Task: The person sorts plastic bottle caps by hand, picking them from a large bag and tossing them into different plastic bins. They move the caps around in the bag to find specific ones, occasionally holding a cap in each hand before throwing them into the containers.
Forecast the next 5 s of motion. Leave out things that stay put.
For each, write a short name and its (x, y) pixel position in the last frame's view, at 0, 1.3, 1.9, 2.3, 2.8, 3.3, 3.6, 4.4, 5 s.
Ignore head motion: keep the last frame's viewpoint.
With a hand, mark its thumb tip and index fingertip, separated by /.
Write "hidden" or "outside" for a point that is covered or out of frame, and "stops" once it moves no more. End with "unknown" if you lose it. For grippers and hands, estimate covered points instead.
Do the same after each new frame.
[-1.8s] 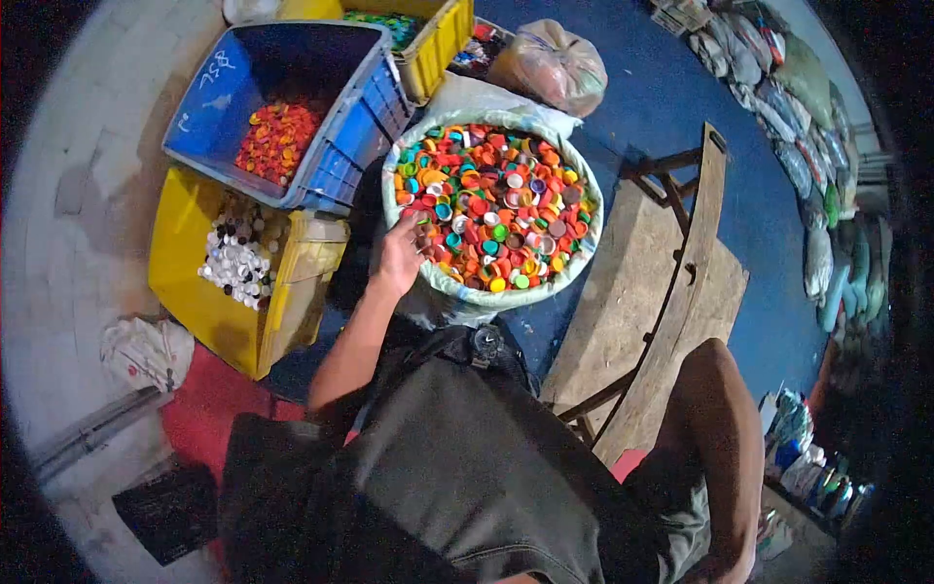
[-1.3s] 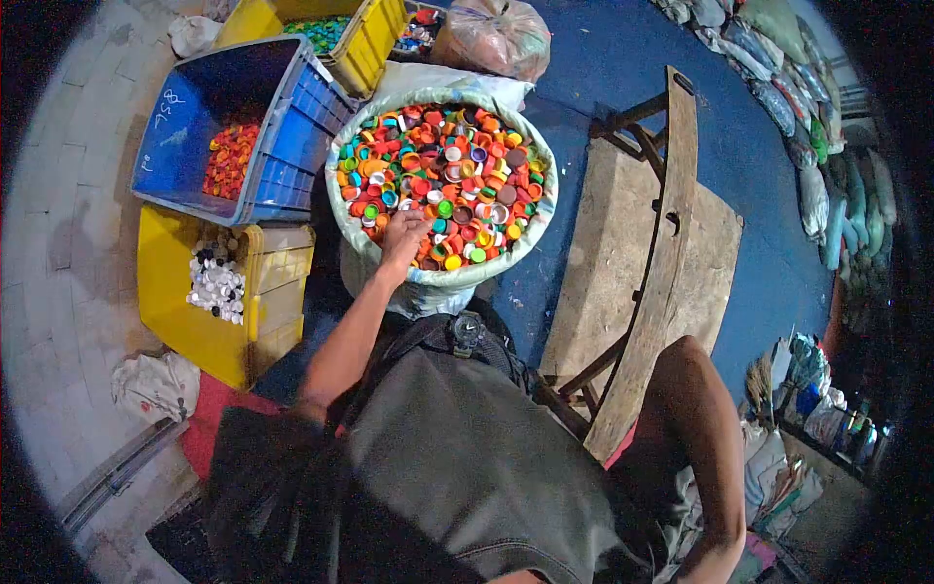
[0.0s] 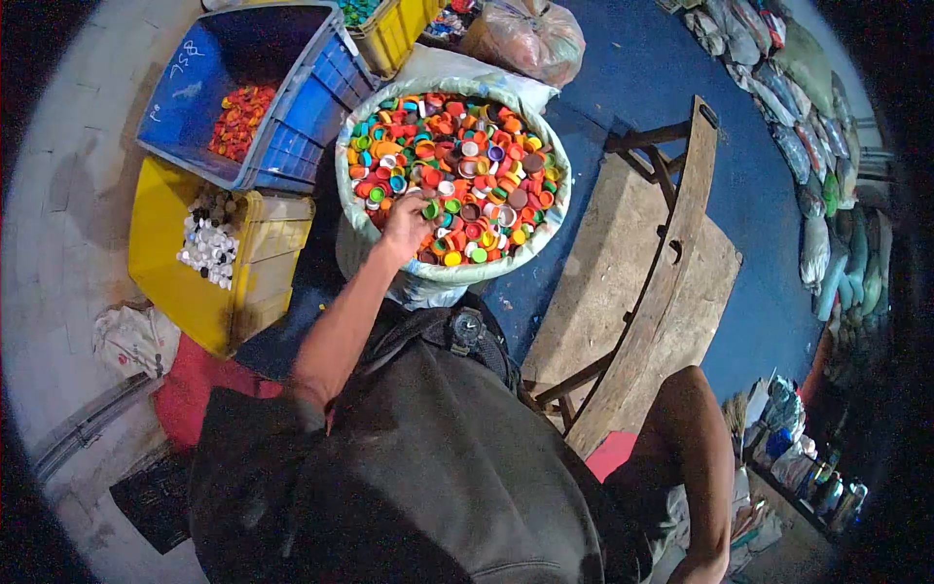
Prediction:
light green bottle caps: (452, 206) (452, 206) (445, 204) (439, 202) (423, 216) (423, 234) (427, 235) (443, 246) (432, 280)
left hand: (425, 199)/(432, 195) (456, 216)/(441, 202) (468, 211)/(448, 205) (443, 210)/(434, 203) (430, 221)/(428, 201) (428, 226)/(430, 211) (428, 223)/(434, 213) (434, 244)/(440, 231) (426, 275)/(430, 263)
right hand: outside outside (508, 271)/(522, 249) (481, 262)/(503, 234) (477, 258)/(492, 228) (515, 238)/(514, 231) (525, 222)/(514, 216) (484, 224)/(500, 228) (500, 230)/(498, 239)

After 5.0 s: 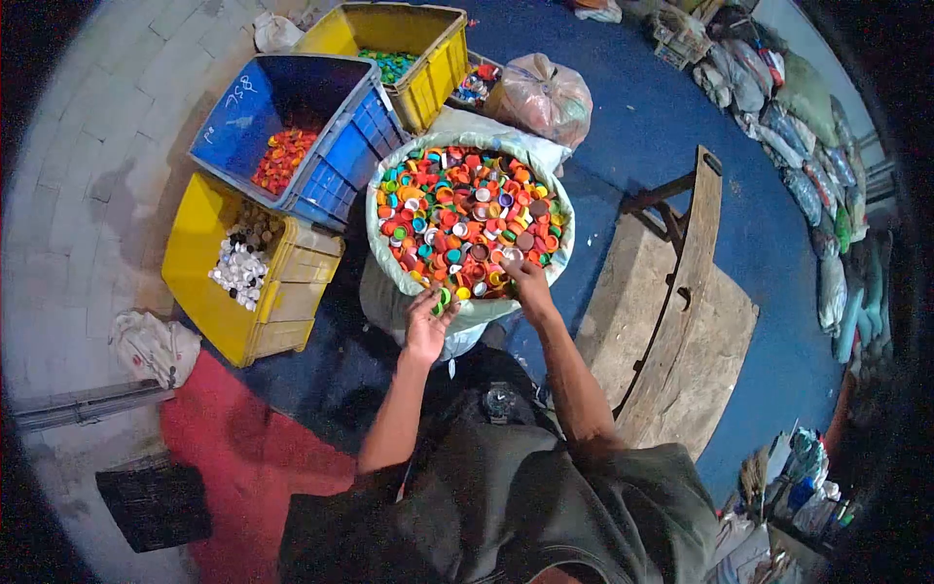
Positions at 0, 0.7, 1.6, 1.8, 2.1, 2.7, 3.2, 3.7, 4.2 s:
light green bottle caps: (441, 301) (491, 172) hidden hidden hidden hidden hidden hidden hidden
white and blue bottle caps: hidden hidden hidden hidden hidden hidden (422, 223) (429, 243) hidden
white bottle caps: hidden hidden hidden hidden hidden hidden hidden (462, 226) (550, 259)
left hand: (435, 295)/(440, 286) (479, 163)/(488, 156) (469, 205)/(452, 200) (466, 210)/(451, 206) (481, 198)/(466, 190) (487, 192)/(474, 184) (409, 214)/(421, 212) (424, 230)/(430, 221) (499, 210)/(499, 204)
right hand: (504, 260)/(503, 271) (549, 156)/(530, 153) (561, 196)/(559, 186) (566, 206)/(567, 198) (561, 243)/(565, 237) (553, 247)/(555, 240) (477, 237)/(484, 210) (462, 234)/(467, 209) (559, 248)/(549, 238)

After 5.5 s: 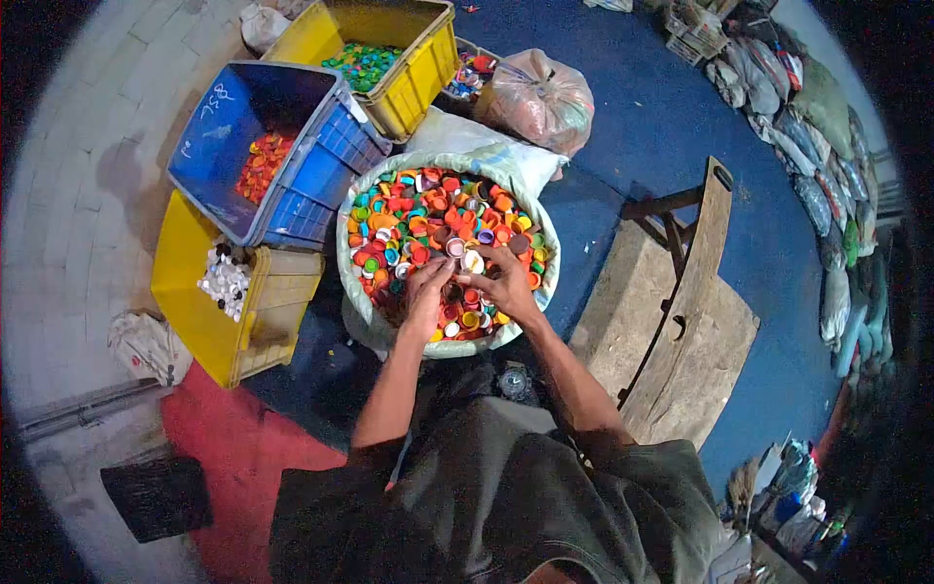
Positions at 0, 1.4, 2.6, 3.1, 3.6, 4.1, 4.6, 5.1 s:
white and blue bottle caps: hidden hidden hidden (454, 271) (351, 317) (230, 349) hidden hidden
white bottle caps: (473, 263) (508, 310) (527, 293) (521, 274) (388, 292) (244, 333) hidden hidden
left hand: (450, 263)/(456, 259) (501, 291)/(496, 274) (470, 280)/(455, 258) (449, 262)/(457, 258) (338, 313)/(345, 306) (217, 354)/(223, 343) (283, 328)/(290, 326) (407, 294)/(396, 272)
right hand: (463, 279)/(475, 249) (523, 275)/(501, 285) (543, 274)/(524, 276) (532, 264)/(512, 258) (400, 288)/(379, 274) (248, 322)/(243, 325) (341, 333)/(338, 321) (483, 347)/(485, 336)

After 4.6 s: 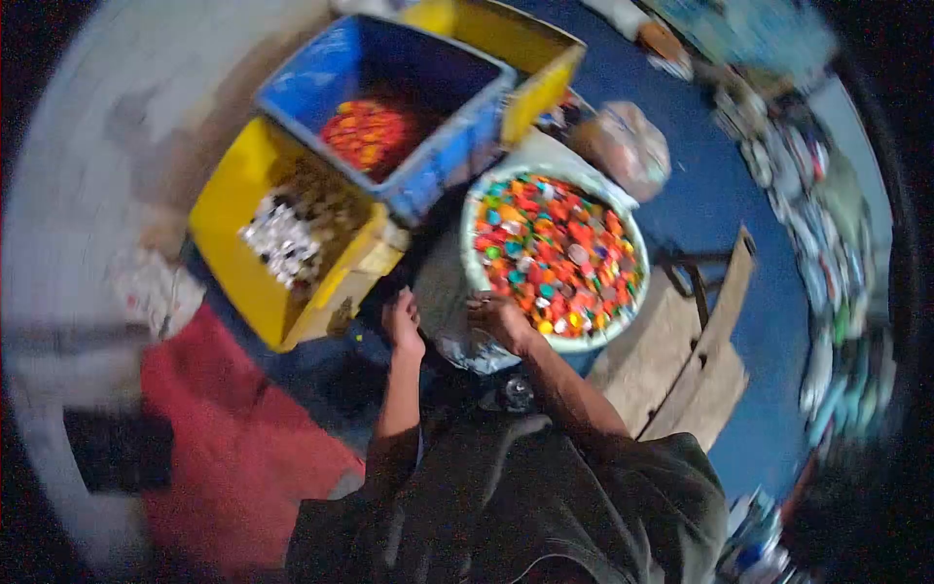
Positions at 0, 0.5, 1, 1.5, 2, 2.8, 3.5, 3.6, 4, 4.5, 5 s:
red bottle caps: hidden hidden hidden (532, 266) hidden hidden (537, 272) (530, 277) (537, 297) (553, 309) (553, 312)
left hand: (406, 291)/(406, 291) (536, 285)/(534, 263) (540, 270)/(523, 260) (522, 259)/(527, 256) (510, 273)/(505, 266) (531, 277)/(533, 258) (533, 250)/(537, 255) (527, 251)/(531, 260) (542, 274)/(537, 279) (565, 293)/(558, 296) (569, 296)/(564, 296)
right hand: (481, 306)/(473, 295) (594, 342)/(593, 334) (591, 342)/(589, 334) (572, 273)/(592, 260) (551, 259)/(572, 239) (612, 329)/(607, 323) (590, 309)/(608, 293) (584, 311)/(604, 293) (582, 308)/(602, 291) (594, 304)/(608, 297) (590, 304)/(609, 292)

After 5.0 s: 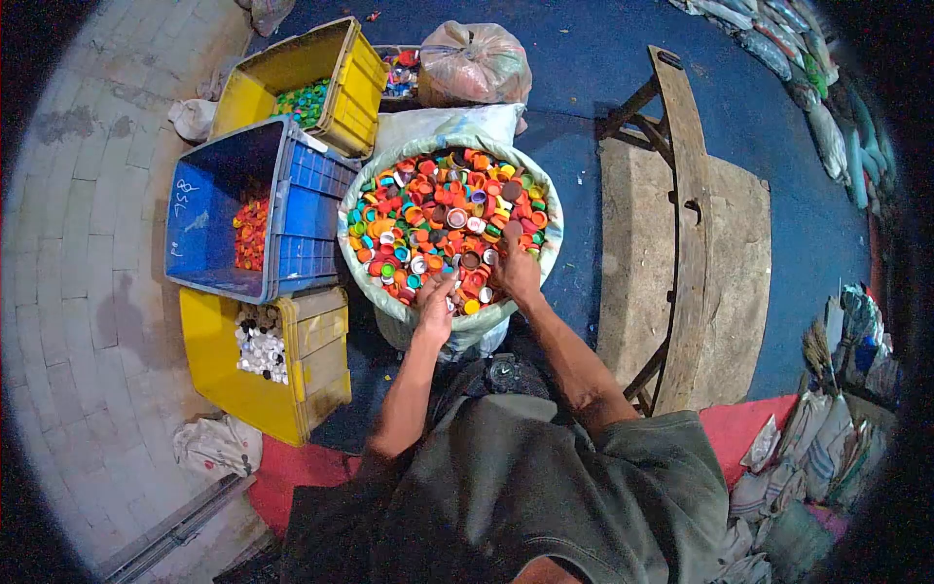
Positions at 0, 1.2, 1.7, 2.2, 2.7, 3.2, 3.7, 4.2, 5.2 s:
red bottle caps: (448, 301) (432, 251) (316, 316) hidden hidden hidden hidden hidden hidden
red bottle caps: hidden (518, 257) (367, 298) hidden hidden hidden hidden hidden hidden
white bottle caps: hidden hidden hidden hidden hidden hidden hidden (458, 250) (507, 265)
left hand: (454, 275)/(450, 278) (426, 224)/(437, 218) (301, 305)/(307, 297) (175, 300)/(200, 264) (423, 254)/(406, 241) (466, 226)/(451, 204) (460, 230)/(461, 218) (437, 244)/(447, 236) (402, 254)/(407, 244)
right hand: (496, 257)/(510, 232) (516, 241)/(505, 234) (361, 281)/(358, 285) (238, 247)/(241, 241) (464, 309)/(468, 291) (522, 304)/(528, 293) (494, 273)/(512, 242) (456, 264)/(463, 234) (502, 265)/(509, 260)

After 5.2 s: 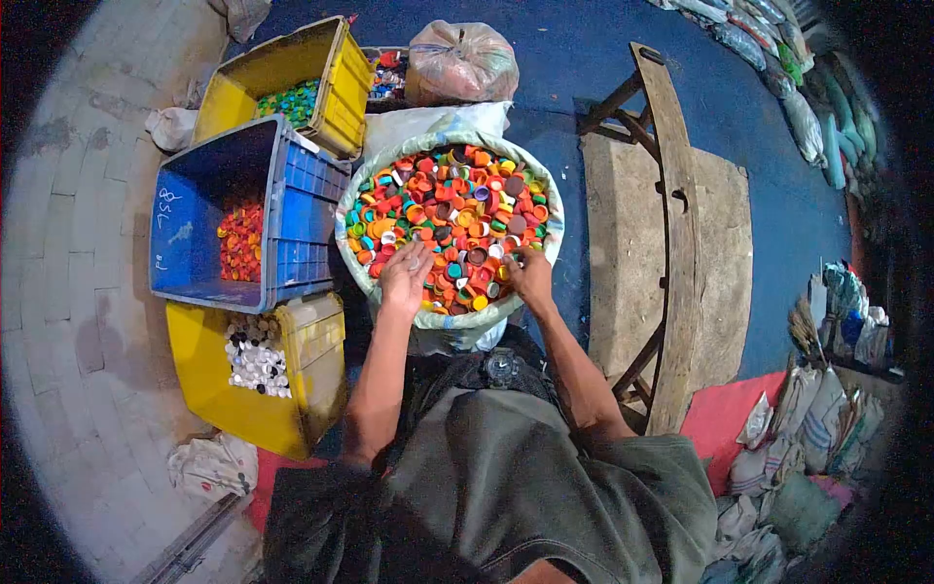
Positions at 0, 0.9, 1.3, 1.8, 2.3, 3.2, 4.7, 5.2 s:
white bottle caps: (515, 258) (517, 251) (517, 248) (538, 262) (509, 267) hidden hidden hidden
teal bottle cap: (454, 270) hidden hidden hidden hidden hidden (447, 267) (401, 301)
left hand: (411, 252)/(413, 242) (471, 246)/(462, 235) (483, 241)/(476, 215) (490, 230)/(485, 204) (407, 256)/(421, 246) (258, 415)/(262, 404) (453, 278)/(445, 256) (390, 291)/(398, 286)
right hand: (511, 258)/(516, 253) (503, 257)/(507, 248) (521, 250)/(525, 246) (538, 261)/(535, 253) (510, 255)/(496, 247) (288, 376)/(281, 359) (521, 311)/(525, 299) (474, 307)/(471, 289)

